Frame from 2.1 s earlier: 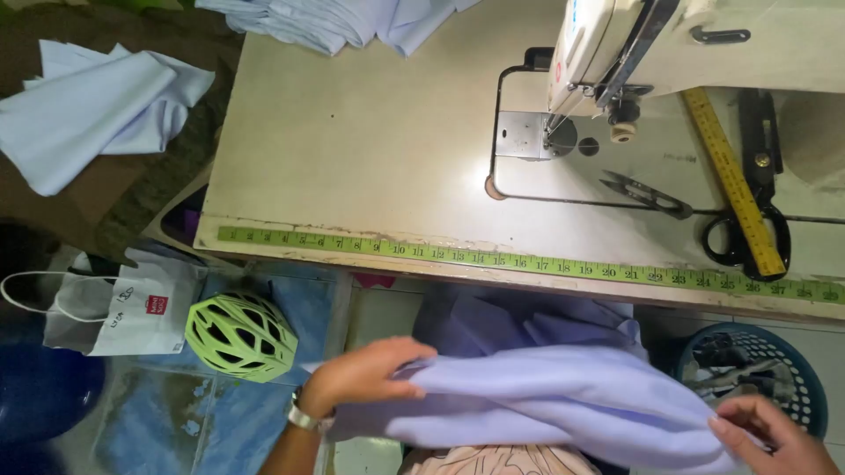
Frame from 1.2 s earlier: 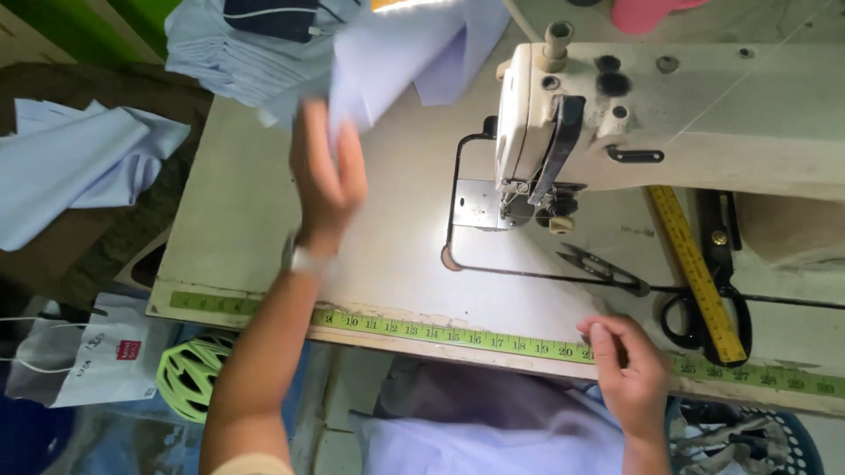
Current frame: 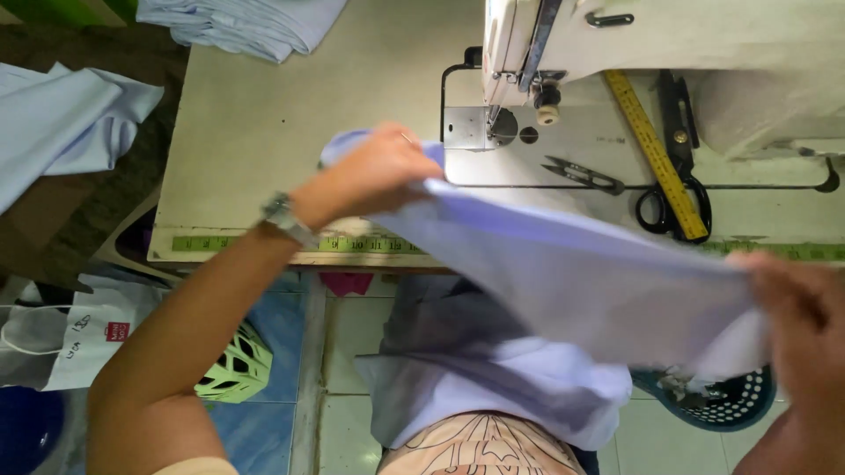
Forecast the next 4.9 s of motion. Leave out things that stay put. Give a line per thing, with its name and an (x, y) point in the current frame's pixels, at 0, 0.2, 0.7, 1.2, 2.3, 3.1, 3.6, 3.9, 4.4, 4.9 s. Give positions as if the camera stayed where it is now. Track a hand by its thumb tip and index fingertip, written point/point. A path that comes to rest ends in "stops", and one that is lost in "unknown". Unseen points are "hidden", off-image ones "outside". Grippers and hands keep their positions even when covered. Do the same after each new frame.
lavender cut fabric panel: (568, 270) (533, 194) (431, 94) (411, 174) (357, 189) (319, 174) (331, 174) (323, 189) (322, 168) (322, 168)
yellow ruler: (655, 154) (655, 154) (655, 154) (655, 154) (655, 154) (655, 154) (636, 119) (679, 132) (366, 163) (289, 155)
left hand: (438, 192)/(443, 198) (345, 119)/(336, 122) outside (212, 200)/(223, 196) (282, 16)/outside (266, 143)/(249, 115) (271, 128)/(252, 97) (227, 140)/(218, 118) (233, 148)/(232, 128) (265, 148)/(253, 131)
right hand: (750, 267)/(737, 262) (778, 143)/(788, 135) (819, 95)/(812, 102) (556, 281)/(549, 272) (503, 262)/(502, 246) (484, 208)/(469, 204) (661, 165)/(673, 148) (705, 193)/(708, 190) (457, 236)/(436, 199) (364, 213)/(347, 194)

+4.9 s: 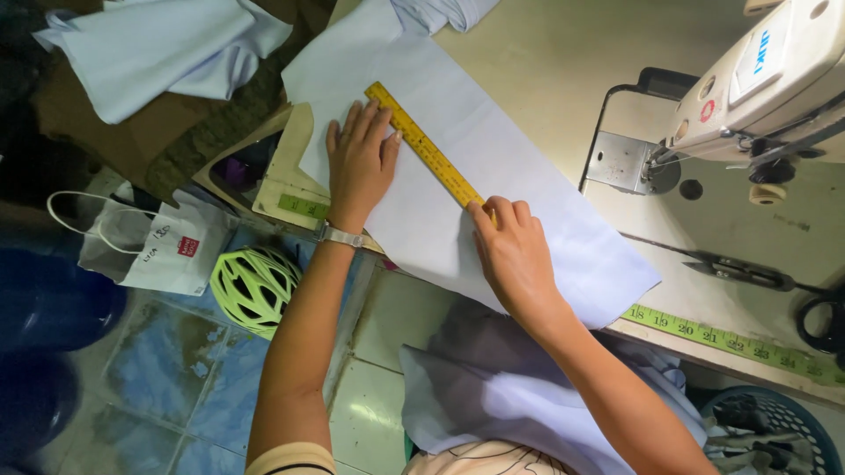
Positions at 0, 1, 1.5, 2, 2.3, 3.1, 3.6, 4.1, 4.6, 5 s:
lavender cut fabric panel: (456, 172) (456, 172) (470, 174) (460, 174) (460, 174) (449, 192) (431, 195) (426, 184) (429, 202) (434, 200)
yellow ruler: (430, 154) (448, 159) (465, 175) (464, 176) (463, 177) (458, 179) hidden hidden hidden hidden
left hand: (400, 134)/(390, 112) (409, 138)/(398, 106) (413, 137)/(402, 102) (411, 139)/(400, 104) (422, 141)/(400, 106) (450, 164)/(391, 104) (416, 162)/(392, 106) (352, 122)/(366, 101) (450, 143)/(429, 114) (456, 161)/(417, 107)
right hand: (485, 233)/(474, 209) (515, 239)/(507, 223) (594, 309)/(595, 296) (553, 294)/(551, 268) (554, 293)/(552, 269) (499, 162)/(513, 163) (463, 211)/(451, 201) (453, 213)/(450, 210) (454, 216)/(450, 211) (477, 255)/(468, 247)

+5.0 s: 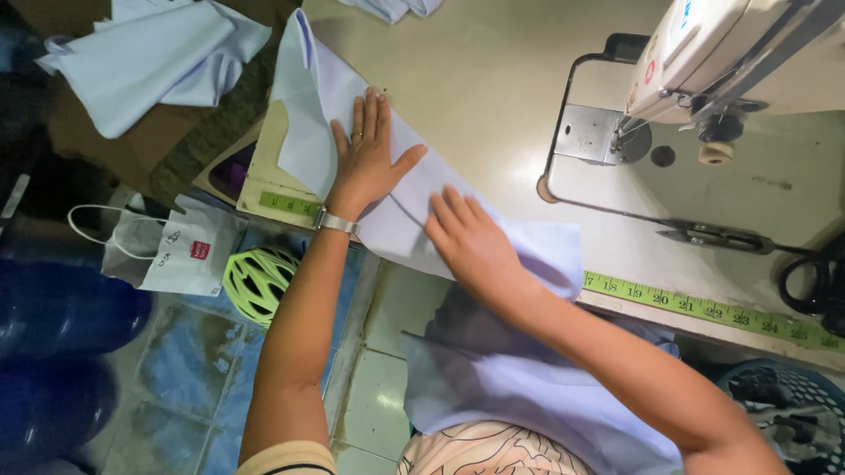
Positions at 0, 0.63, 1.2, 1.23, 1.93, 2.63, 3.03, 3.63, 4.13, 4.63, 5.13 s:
lavender cut fabric panel: (403, 185) (411, 197) (417, 191) (417, 191) (416, 182) (410, 180) (403, 182) (406, 198) stops
thin black stick tool: hidden hidden hidden hidden hidden outside outside (434, 116) (386, 83) (426, 122) (498, 185)
left hand: (422, 144)/(381, 95) (427, 149)/(384, 96) (427, 143)/(385, 101) (423, 139)/(385, 101) (447, 169)/(395, 93) (444, 172)/(389, 95) (441, 172)/(380, 96) (437, 178)/(367, 102) stops
right hand: (444, 236)/(435, 228) (510, 320)/(523, 321) (479, 293)/(479, 226) (481, 294)/(480, 229) outside outside outside (465, 131)/(450, 114) (412, 87)/(393, 78) (460, 123)/(434, 114) (567, 199)/(507, 180)

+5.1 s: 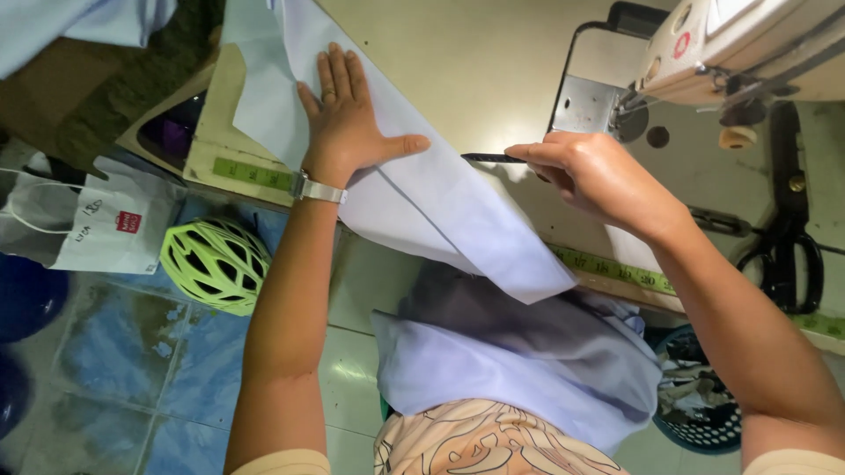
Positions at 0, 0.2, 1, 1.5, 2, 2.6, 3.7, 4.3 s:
lavender cut fabric panel: (396, 172) (393, 170) (443, 156) (455, 162) (451, 162) (443, 163) (492, 159) (497, 160)
yellow ruler: hidden hidden hidden hidden hidden hidden (648, 207) outside
thin black stick tool: (499, 158) (518, 179) outside hidden hidden hidden hidden hidden
small black thread snips: (720, 222) (720, 222) (720, 222) (739, 175) (800, 153) stops
large black scissors: (788, 222) (788, 222) (788, 222) (814, 201) (839, 198) stops
left hand: (429, 145)/(347, 53) (430, 146)/(346, 53) (477, 127)/(422, 57) (447, 120)/(455, 107) (449, 127)/(455, 120) (418, 112)/(429, 99) (436, 121)/(448, 109) (482, 156)/(472, 111)
right hand: (572, 176)/(510, 153) (599, 205)/(532, 175) outside (750, 191)/(764, 179) (666, 141)/(664, 109) (517, 249)/(530, 246) (772, 313)/(770, 298) outside

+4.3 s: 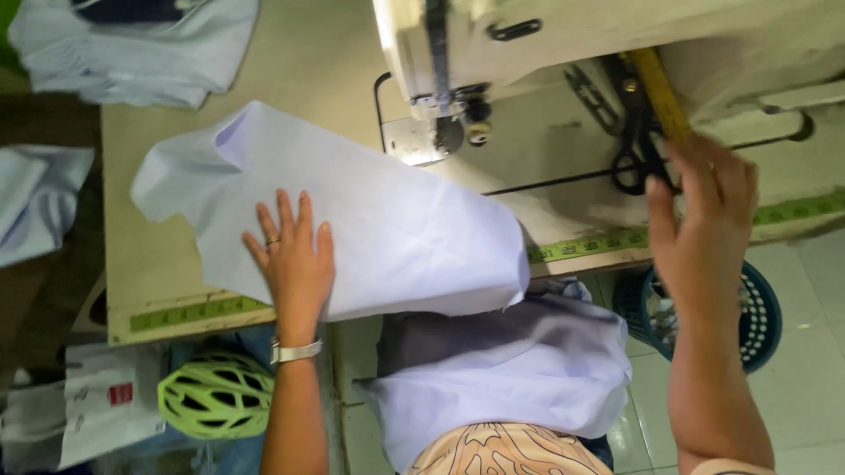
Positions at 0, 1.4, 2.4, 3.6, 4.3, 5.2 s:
lavender cut fabric panel: (343, 224) (337, 240) (341, 243) (346, 240) (333, 248) (359, 261)
yellow ruler: (664, 106) (675, 133) stops
left hand: (325, 228)/(303, 197) (230, 203)/(234, 199) (252, 211)/(253, 202) (254, 209)/(254, 201) (241, 209)/(247, 203) (255, 220)/(257, 212)
right hand: (650, 186)/(659, 161) (540, 299)/(549, 294) (583, 295)/(595, 278) (570, 299)/(577, 269) (586, 282)/(589, 276) (699, 296)/(701, 280)

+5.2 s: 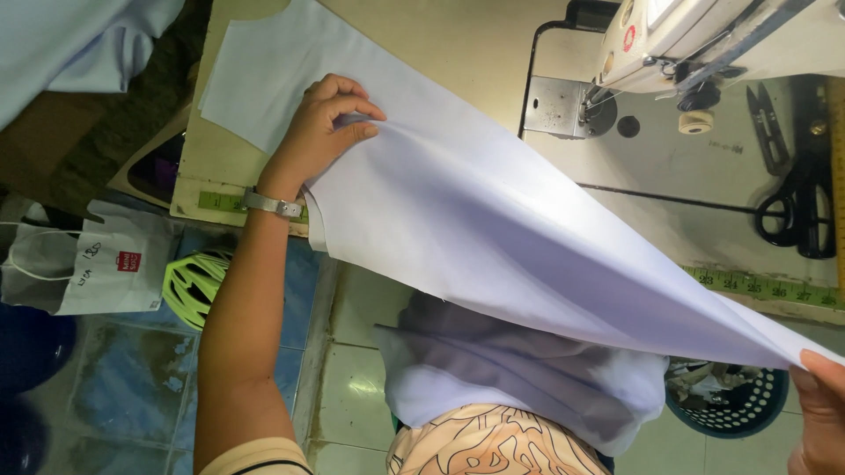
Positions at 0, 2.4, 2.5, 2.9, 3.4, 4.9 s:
lavender cut fabric panel: (462, 211) (225, 431) (249, 345) (457, 189) (471, 198) (467, 129)
right hand: (800, 365)/(810, 351) (451, 435)/(455, 443) (469, 436)/(475, 445) (518, 432)/(532, 443) (524, 446)/(545, 457) outside

